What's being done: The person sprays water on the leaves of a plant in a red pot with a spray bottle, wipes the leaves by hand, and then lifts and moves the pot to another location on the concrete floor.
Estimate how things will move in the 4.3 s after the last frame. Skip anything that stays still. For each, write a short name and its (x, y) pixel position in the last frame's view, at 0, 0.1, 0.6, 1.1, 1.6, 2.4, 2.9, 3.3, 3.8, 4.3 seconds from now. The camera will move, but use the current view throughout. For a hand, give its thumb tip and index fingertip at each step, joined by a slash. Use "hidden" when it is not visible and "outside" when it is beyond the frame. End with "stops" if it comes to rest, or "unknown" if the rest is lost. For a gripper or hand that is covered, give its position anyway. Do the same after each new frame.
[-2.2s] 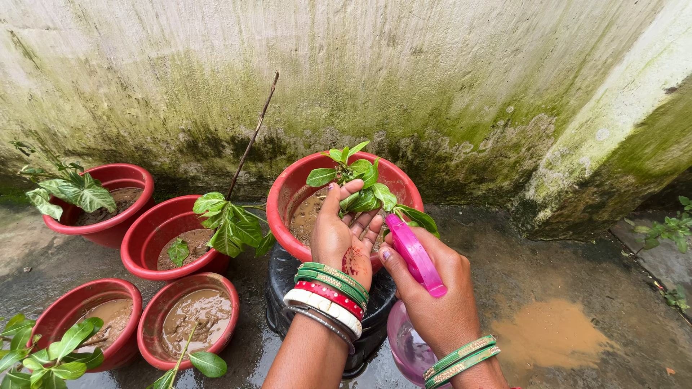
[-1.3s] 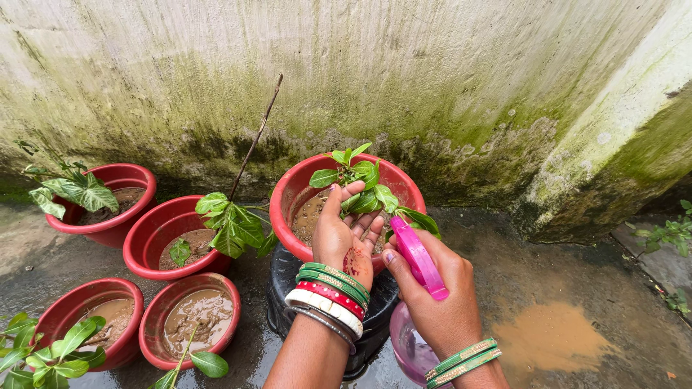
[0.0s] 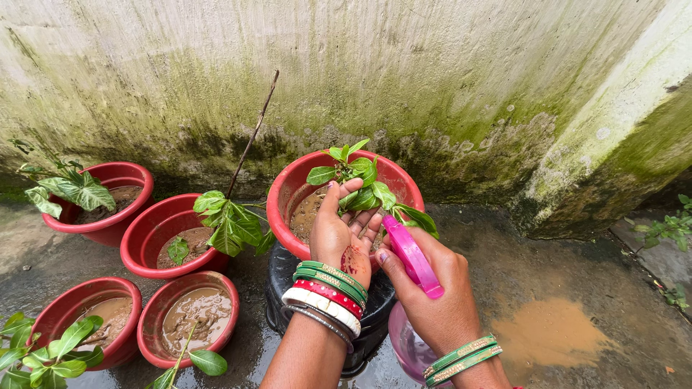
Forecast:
left hand: (332, 184)/(354, 185) (332, 184)/(356, 184) (330, 184)/(354, 184) (330, 184)/(354, 184) (328, 183)/(352, 183) (339, 179)/(348, 174) (332, 177)/(323, 161) (320, 173)/(324, 156) (327, 176)/(325, 153) (371, 213)/(329, 155)
right hand: (382, 256)/(389, 235) (382, 253)/(387, 234) (383, 255)/(389, 236) (380, 256)/(385, 236) (375, 258)/(382, 240) (380, 253)/(386, 237) (388, 248)/(392, 243) (391, 244)/(395, 236) (377, 242)/(375, 237) (381, 239)/(382, 233)

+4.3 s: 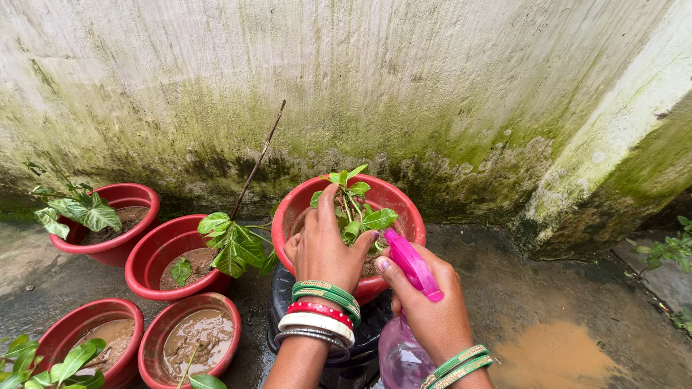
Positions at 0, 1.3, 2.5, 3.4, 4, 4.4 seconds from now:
pink spray bottle: (410, 308) (411, 312) (407, 313) (413, 317) (425, 314) (423, 314)
left hand: (372, 237)/(331, 182) (357, 220)/(353, 194) (363, 209)/(359, 213) (355, 212)/(350, 205) (350, 203)/(361, 204) (326, 194)/(342, 187)
right hand: (381, 262)/(382, 256) (379, 269)/(383, 255) (373, 270)/(378, 258) (380, 273)/(383, 260) (391, 267)/(394, 262) (389, 272)/(391, 269)

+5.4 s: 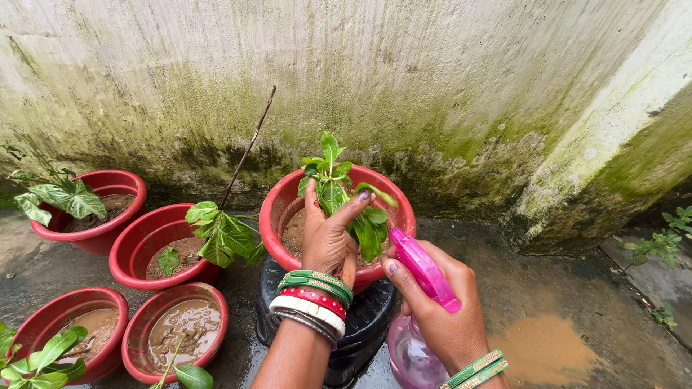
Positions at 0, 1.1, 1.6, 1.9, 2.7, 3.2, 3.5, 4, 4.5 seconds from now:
pink spray bottle: (421, 307) (413, 308) (404, 311) (408, 309) (400, 311) stops
left hand: (364, 200)/(322, 168) (341, 186)/(316, 164) (343, 182)/(322, 166) (312, 176)/(319, 170) (303, 179)/(316, 171) stops
right hand: (387, 264)/(387, 255) (381, 266)/(382, 252) (372, 266)/(377, 248) (377, 267)/(378, 250) (367, 272)/(369, 255) (358, 277)/(362, 256) (366, 273)/(367, 258) stops

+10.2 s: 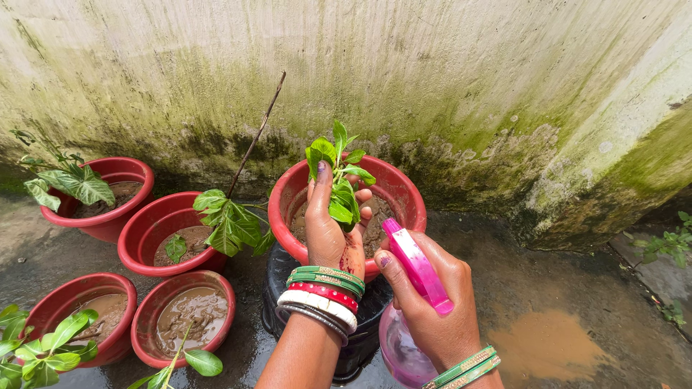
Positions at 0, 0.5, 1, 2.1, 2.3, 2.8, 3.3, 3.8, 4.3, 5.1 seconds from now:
pink spray bottle: (413, 301) (414, 299) (412, 300) (409, 304) (404, 304) (409, 303) (408, 304) (407, 306) (417, 297) (424, 291)
left hand: (317, 167)/(337, 161) (320, 168)/(336, 164) (319, 169)/(335, 164) (317, 167)/(337, 160) (315, 166)/(335, 160) (317, 167)/(334, 163) (318, 167)/(335, 163) (316, 166)/(333, 163) (317, 167)/(334, 163) (312, 172)/(359, 165)
right hand: (381, 257)/(384, 245) (385, 254)/(386, 238) (379, 256)/(382, 243) (374, 264)/(375, 247) (368, 265)/(372, 251) (375, 262)/(376, 243) (374, 262)/(377, 248) (370, 267)/(371, 251) (388, 250)/(390, 239) (408, 235)/(399, 232)

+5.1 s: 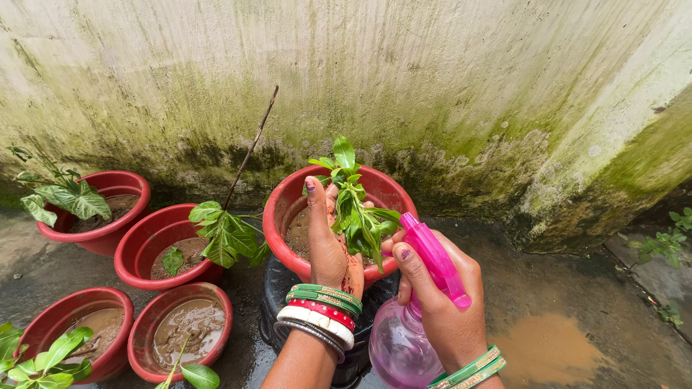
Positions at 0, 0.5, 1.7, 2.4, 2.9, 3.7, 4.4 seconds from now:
pink spray bottle: (417, 300) (411, 302) (386, 288) (393, 285) (395, 288) (397, 293) (401, 294)
left hand: (305, 185)/(351, 176) (333, 193)/(367, 182) (345, 180)/(338, 155) (362, 195)/(353, 165) (343, 189)/(322, 163) (320, 181)/(343, 173) (320, 181)/(344, 177)
right hand: (400, 245)/(391, 242) (384, 252)/(383, 251) (369, 222)/(361, 229) (376, 226)/(365, 233) (380, 232)/(371, 236) (379, 236)/(372, 222) (380, 238)/(374, 242)

